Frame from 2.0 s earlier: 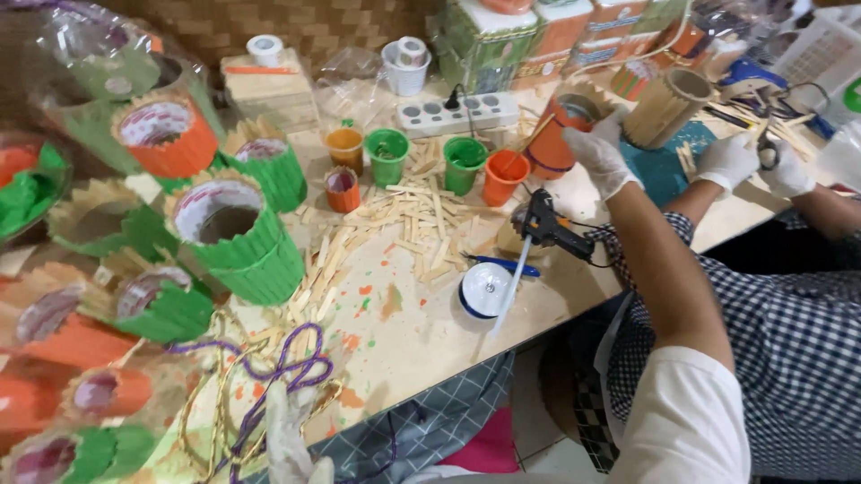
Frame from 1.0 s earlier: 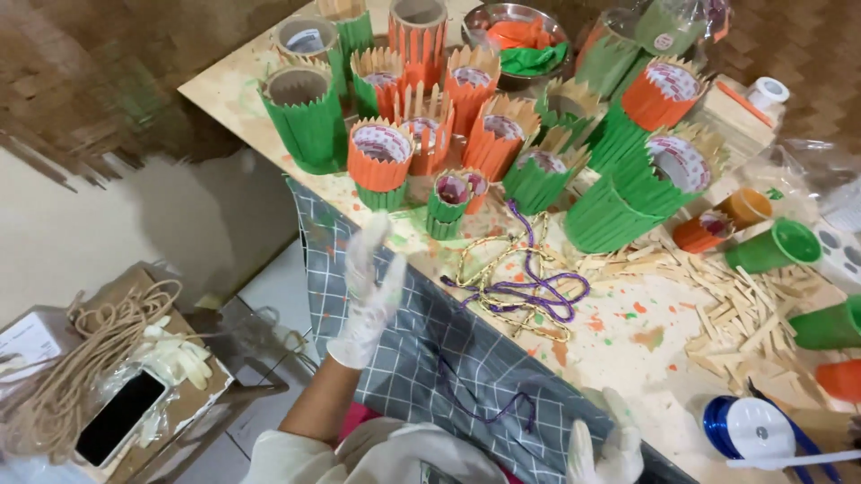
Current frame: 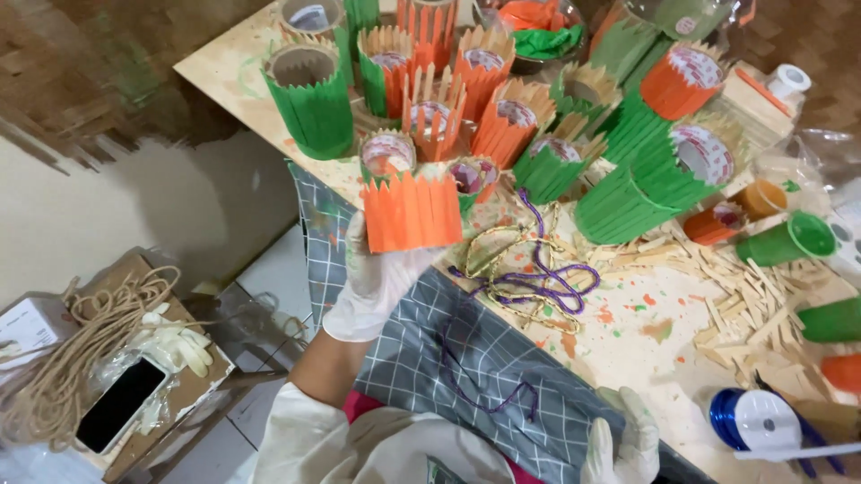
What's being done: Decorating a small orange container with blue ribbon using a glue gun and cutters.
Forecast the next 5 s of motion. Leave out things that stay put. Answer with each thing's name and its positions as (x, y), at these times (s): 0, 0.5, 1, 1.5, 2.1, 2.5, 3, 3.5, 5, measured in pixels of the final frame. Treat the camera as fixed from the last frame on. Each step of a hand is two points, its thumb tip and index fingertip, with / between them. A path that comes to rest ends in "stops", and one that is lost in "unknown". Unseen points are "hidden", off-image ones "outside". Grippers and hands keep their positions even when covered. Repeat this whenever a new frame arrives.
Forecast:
small orange popsicle-stick container: (410, 211) (628, 397) (654, 349) stops
spool of blue ribbon: (755, 421) (755, 421) (755, 421) (755, 421) (755, 421) (755, 421) (755, 421) (755, 421) (724, 408)
left hand: (365, 208)/(417, 184) (589, 428)/(610, 329) (601, 381)/(617, 321) (569, 359)/(580, 327) (575, 364)/(587, 338) (522, 300)/(520, 269) (512, 315)/(526, 298) (619, 427)/(648, 402) (716, 391)/(716, 341)
right hand: (599, 418)/(628, 391) (596, 440)/(678, 408) (620, 394)/(698, 388) (629, 452)/(654, 448) (715, 460)/outside outside outside (707, 442)/(783, 467) outside

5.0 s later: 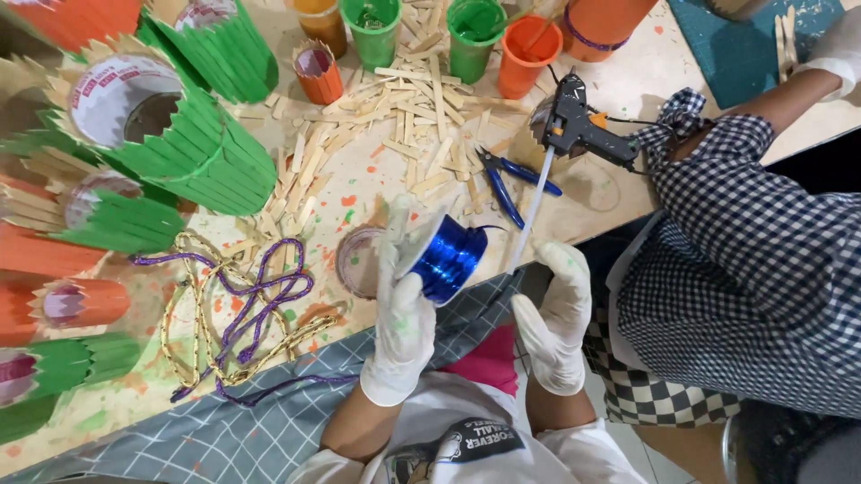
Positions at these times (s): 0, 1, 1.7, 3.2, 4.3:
spool of blue ribbon: (443, 258) (380, 355) (333, 403) (259, 461) outside
left hand: (419, 263)/(392, 207) (400, 398)/(377, 312) (330, 412)/(314, 358) (178, 450)/(258, 427) (362, 459)/outside
right hand: (507, 300)/(547, 245) (416, 359)/(425, 341) (448, 382)/(461, 362) (510, 275)/(514, 270) (507, 273)/(511, 273)

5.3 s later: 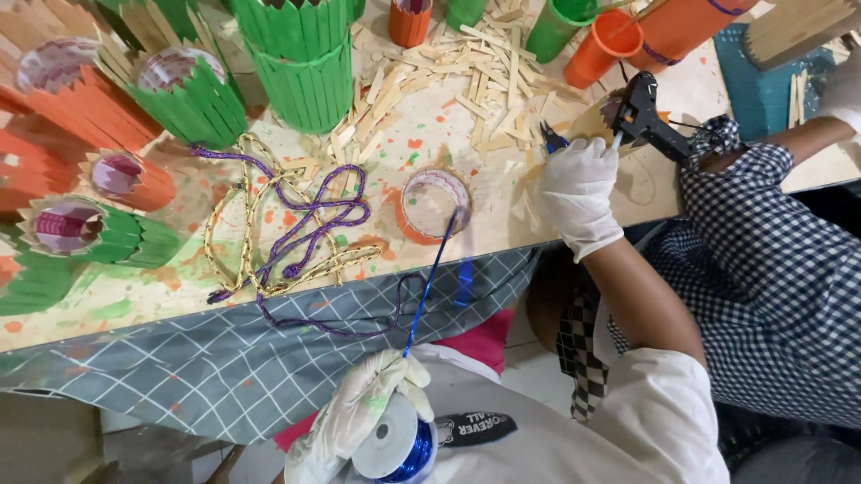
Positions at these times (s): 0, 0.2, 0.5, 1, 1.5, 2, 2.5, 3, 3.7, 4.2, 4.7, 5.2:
spool of blue ribbon: (393, 441) (392, 439) (403, 436) (414, 423) (412, 419) (414, 421) (415, 418) (413, 417) (408, 417) (414, 423) (407, 420) (422, 429)
blue-handled cutters: (553, 140) (548, 140) (531, 157) (509, 302) (478, 339) (465, 340) (460, 337) (451, 330) (468, 331) (463, 331) (457, 335) (465, 339)
cut piece of blue ribbon: hidden hidden hidden hidden hidden hidden hidden hidden hidden hidden (502, 208) (416, 303)
left hand: (400, 364)/(426, 385) (398, 363)/(422, 383) (408, 356)/(433, 375) (426, 354)/(433, 359) (430, 351)/(436, 359) (435, 350)/(451, 366) (434, 351)/(450, 365) (437, 350)/(453, 362) (441, 347)/(457, 356) (439, 354)/(446, 347) (443, 358)/(455, 315) (442, 358)/(447, 353)
right hand: (566, 157)/(576, 153) (562, 151)/(574, 146) (533, 168)/(536, 181) (542, 315)/(526, 319) (493, 313)/(488, 339) (483, 343)/(465, 336) (480, 341)/(477, 358) (467, 334)/(459, 345) (482, 341)/(467, 341) (482, 343)/(465, 345) (483, 346)/(476, 354) (497, 351)/(485, 356)

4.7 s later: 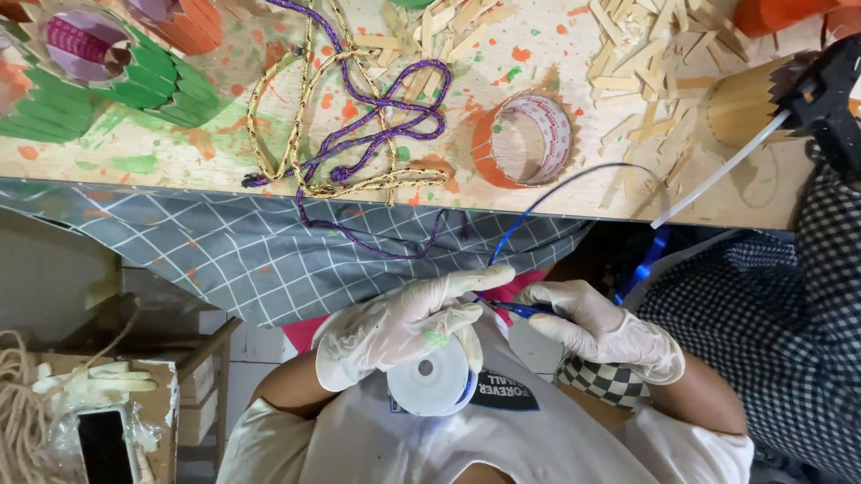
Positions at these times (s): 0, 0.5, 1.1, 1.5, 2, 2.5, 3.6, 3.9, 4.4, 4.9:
spool of blue ribbon: (432, 375) (435, 377) (432, 388) (429, 407) (405, 426) (353, 212) (310, 81) stops
blue-handled cutters: (522, 309) (529, 315) (600, 161) (622, 152) stops
cut piece of blue ribbon: (612, 165) (459, 243) (530, 228) (539, 235) (634, 300) (812, 356) (550, 69) (540, 84) (566, 140) (542, 197)
left hand: (481, 316)/(509, 274) (472, 308)/(478, 305) (462, 323)/(483, 324) (459, 340)/(481, 342) (412, 391)/(467, 338) (392, 245)/(332, 122) (493, 124)/(493, 105) (480, 125)/(482, 115) (454, 144)/(472, 148) (484, 191)/(481, 184)
right hand: (530, 317)/(515, 319) (542, 325)/(522, 323) (581, 176)/(643, 148) (574, 270)/(600, 206) (660, 302)/(636, 311) (676, 313)/(686, 304) (607, 138)/(619, 116) (592, 146)/(597, 129) (559, 180)/(567, 173) (542, 199)/(541, 197)

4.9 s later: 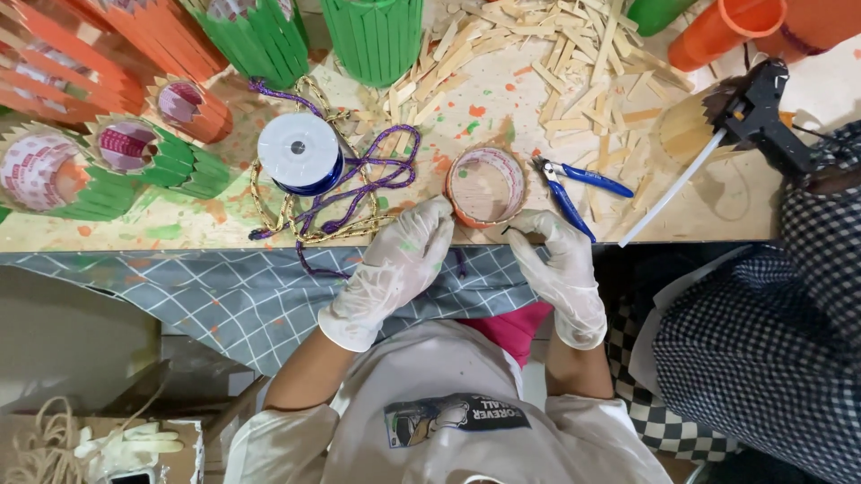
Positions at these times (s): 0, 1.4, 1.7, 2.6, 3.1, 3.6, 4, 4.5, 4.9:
small orange popsicle-stick container: (484, 187) (484, 187) (484, 187) (482, 159) (476, 150) (492, 171) (478, 195) (485, 209) (482, 207)
cut piece of blue ribbon: (507, 227) (484, 215) (484, 216) hidden hidden (514, 159) (488, 181) (489, 203) (489, 208)
left hand: (453, 227)/(451, 221) (490, 231)/(466, 218) (483, 233)/(478, 214) (515, 213)/(503, 167) (550, 179)/(513, 163) (537, 182)/(509, 149) (512, 211)/(488, 167) (503, 246)/(488, 197) (507, 258)/(497, 196)
right hand: (508, 230)/(506, 227) (489, 222)/(493, 215) (490, 222)/(493, 217) (492, 222)/(494, 223) (493, 220)/(507, 234) (511, 241)/(528, 224) (510, 246)/(527, 225) (500, 235)/(514, 219) (497, 254)/(536, 178)

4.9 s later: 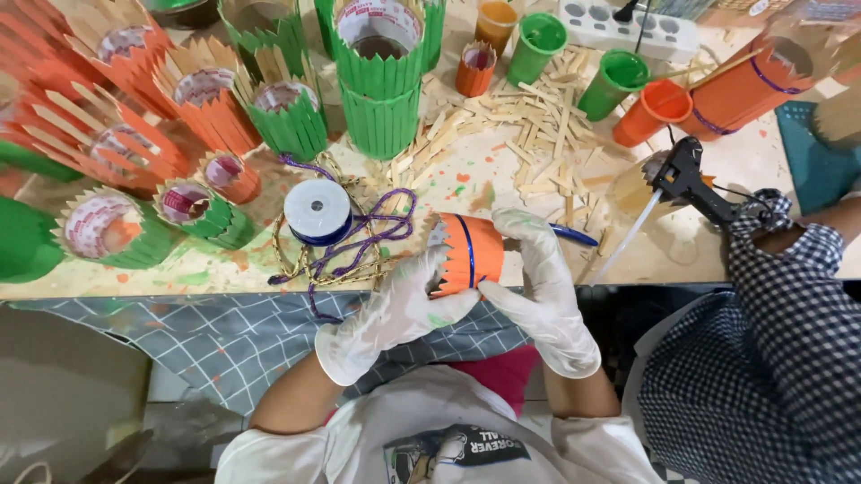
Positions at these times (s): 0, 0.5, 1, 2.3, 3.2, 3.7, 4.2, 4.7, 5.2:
small orange popsicle-stick container: (465, 253) (459, 297) (459, 290) (472, 270) (469, 259) (465, 249) (464, 240) stops
cut piece of blue ribbon: (470, 250) (464, 302) (468, 288) (490, 309) (434, 274) (429, 251) (443, 222) (470, 246) (468, 279)
left hand: (486, 291)/(476, 242) (464, 314)/(461, 270) (459, 323)/(460, 280) (447, 315)/(448, 259) (437, 284)/(433, 241) (433, 260)/(427, 224) (423, 245)/(415, 219) (420, 252)/(435, 227) (439, 278)/(443, 257)
right hand: (477, 286)/(504, 225) (460, 347)/(462, 263) (469, 366)/(474, 259) (451, 304)/(485, 233) (461, 308)/(517, 223) (459, 295)/(516, 223) (488, 262)/(524, 210) (504, 273)/(512, 237) (493, 288)/(499, 280)

